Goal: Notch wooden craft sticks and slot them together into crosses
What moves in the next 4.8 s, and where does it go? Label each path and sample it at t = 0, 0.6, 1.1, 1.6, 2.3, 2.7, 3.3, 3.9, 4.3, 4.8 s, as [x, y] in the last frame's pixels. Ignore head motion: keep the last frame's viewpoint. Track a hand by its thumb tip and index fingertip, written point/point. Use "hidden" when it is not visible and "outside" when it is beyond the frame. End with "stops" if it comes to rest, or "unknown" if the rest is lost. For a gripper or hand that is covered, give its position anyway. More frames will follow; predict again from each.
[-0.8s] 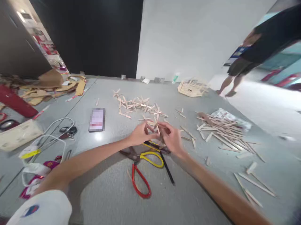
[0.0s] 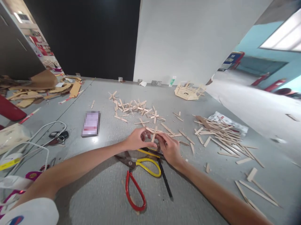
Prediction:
wooden stick cross: [154, 133] [154, 135] [125, 111] hidden hidden hidden hidden hidden hidden hidden
short notched craft stick: hidden hidden hidden [143, 131] [150, 129] [148, 130] [148, 129] [148, 128] [152, 126] [151, 125]
left hand: [158, 147]/[153, 136] [160, 150]/[152, 135] [137, 120]/[128, 108] [145, 124]/[144, 123] [149, 133]/[151, 133] [148, 131]/[149, 132] [148, 132]/[149, 132] [153, 134]/[149, 122] [152, 131]/[151, 127] [148, 130]/[151, 124]
right hand: [157, 137]/[153, 136] [158, 139]/[154, 138] [160, 139]/[156, 136] [155, 132]/[153, 130] [156, 135]/[154, 137] [153, 133]/[151, 135] [153, 132]/[149, 135] [156, 131]/[152, 133] [156, 132]/[151, 130] [155, 132]/[150, 131]

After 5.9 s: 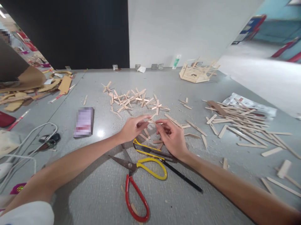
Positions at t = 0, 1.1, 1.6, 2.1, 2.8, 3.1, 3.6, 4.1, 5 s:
slim yellow and black craft knife: hidden [176, 141] [186, 142] [192, 140] [205, 137] stops
short notched craft stick: [152, 117] [140, 112] [137, 115] [136, 113] [140, 110] [139, 108] [135, 107] [149, 118] [143, 112]
short notched craft stick: [152, 122] [138, 110] [137, 109] [136, 109] [137, 111] [136, 109] [134, 111] [149, 122] [148, 116]
left hand: [149, 123]/[152, 118] [139, 112]/[140, 110] [139, 112]/[141, 109] [137, 111]/[140, 108] [139, 113]/[140, 112] [141, 113]/[140, 108] [137, 108]/[136, 108] [148, 121]/[151, 116] [145, 114]/[144, 108]
right hand: [156, 125]/[155, 125] [177, 110]/[173, 110] [175, 130]/[177, 134] unknown

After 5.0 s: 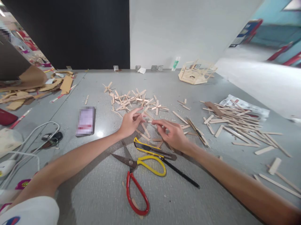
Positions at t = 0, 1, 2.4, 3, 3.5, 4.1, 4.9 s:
red and yellow handled scissors: [135, 169] [135, 169] [135, 169] [138, 168] [141, 176] [139, 91] [172, 102]
large yellow utility knife: [153, 149] [153, 149] [148, 149] [192, 121] [196, 123] [193, 120] [197, 120]
short notched craft stick: [144, 112] [138, 121] hidden [137, 124] stops
left hand: [145, 114]/[144, 108] [137, 124]/[140, 124] [145, 126]/[142, 125] [150, 153]/[139, 149] [150, 171]/[150, 170] [143, 86]/[138, 85] [176, 95]/[172, 93]
right hand: [158, 126]/[151, 125] [160, 124]/[154, 123] [154, 155]/[149, 149] [195, 126]/[191, 120] [197, 124]/[196, 120] [196, 124]/[193, 121] [203, 125]/[199, 122]

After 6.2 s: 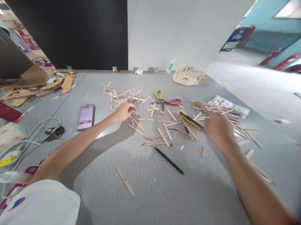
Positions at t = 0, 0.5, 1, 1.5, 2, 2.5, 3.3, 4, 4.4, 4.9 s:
black pencil: [168, 159] [168, 159] [168, 159] [168, 159] [168, 159] [168, 159] [168, 159] [168, 159] [177, 152] [191, 132]
flat wooden craft stick: hidden hidden [126, 117] [147, 119] [151, 134] [153, 130] [146, 123] [149, 130] [153, 140] [158, 152]
left hand: [133, 111]/[137, 112] [130, 114]/[132, 116] [132, 114]/[132, 111] [143, 118]/[144, 123] [151, 131]/[146, 140] [148, 128]/[145, 136] [141, 122]/[138, 133] [144, 130]/[143, 135] [148, 138]/[147, 144] [155, 159]/[153, 159]
right hand: [207, 119]/[204, 114] [212, 120]/[210, 121] [210, 116]/[208, 116] [168, 126]/[164, 127] [156, 136]/[152, 137] [167, 135]/[162, 131] [174, 136]/[167, 136] [177, 132]/[184, 141] [172, 150]/[172, 153] [175, 126]/[180, 131]

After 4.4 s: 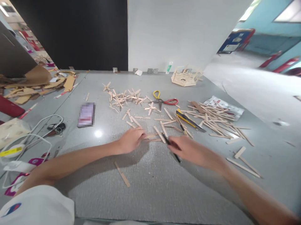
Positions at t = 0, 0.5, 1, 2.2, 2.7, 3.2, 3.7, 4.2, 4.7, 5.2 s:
black pencil: [171, 148] [184, 128] [174, 141] [172, 144] [171, 144] [172, 144] [181, 131] [173, 143] stops
flat wooden craft stick: [150, 136] [154, 148] [148, 147] [146, 145] [147, 145] [147, 145] [149, 144] [148, 145] stops
left hand: [145, 134]/[144, 140] [150, 154]/[149, 155] [147, 162]/[150, 153] [155, 167]/[148, 152] [155, 168]/[147, 152] [155, 166]/[147, 152] [155, 167]/[148, 154] [156, 169]/[150, 151] stops
right hand: [167, 146]/[166, 148] [169, 122]/[174, 127] [149, 142]/[157, 147] [149, 141]/[159, 150] [148, 141]/[159, 150] [148, 142]/[159, 151] [156, 127]/[165, 136] [149, 141]/[159, 149] stops

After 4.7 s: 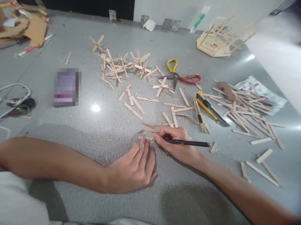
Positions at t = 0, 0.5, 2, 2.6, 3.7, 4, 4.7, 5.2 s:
black pencil: [186, 142] [185, 142] [186, 143] [185, 143] [185, 141] [188, 141] [196, 143] [182, 154]
flat wooden craft stick: [148, 138] [148, 139] [149, 138] [149, 138] [149, 138] [150, 138] [150, 134] [156, 137]
left hand: [158, 172]/[153, 148] [157, 171]/[153, 148] [157, 170]/[153, 147] [157, 170]/[153, 147] [156, 170]/[153, 147] [156, 171]/[153, 148] [142, 143]/[147, 139] [145, 141]/[150, 138]
right hand: [152, 134]/[165, 145] [152, 135]/[165, 145] [153, 134]/[167, 146] [153, 134]/[165, 147] [152, 134]/[164, 146] [153, 133]/[164, 145] [172, 121]/[168, 127] [163, 133]/[160, 139]

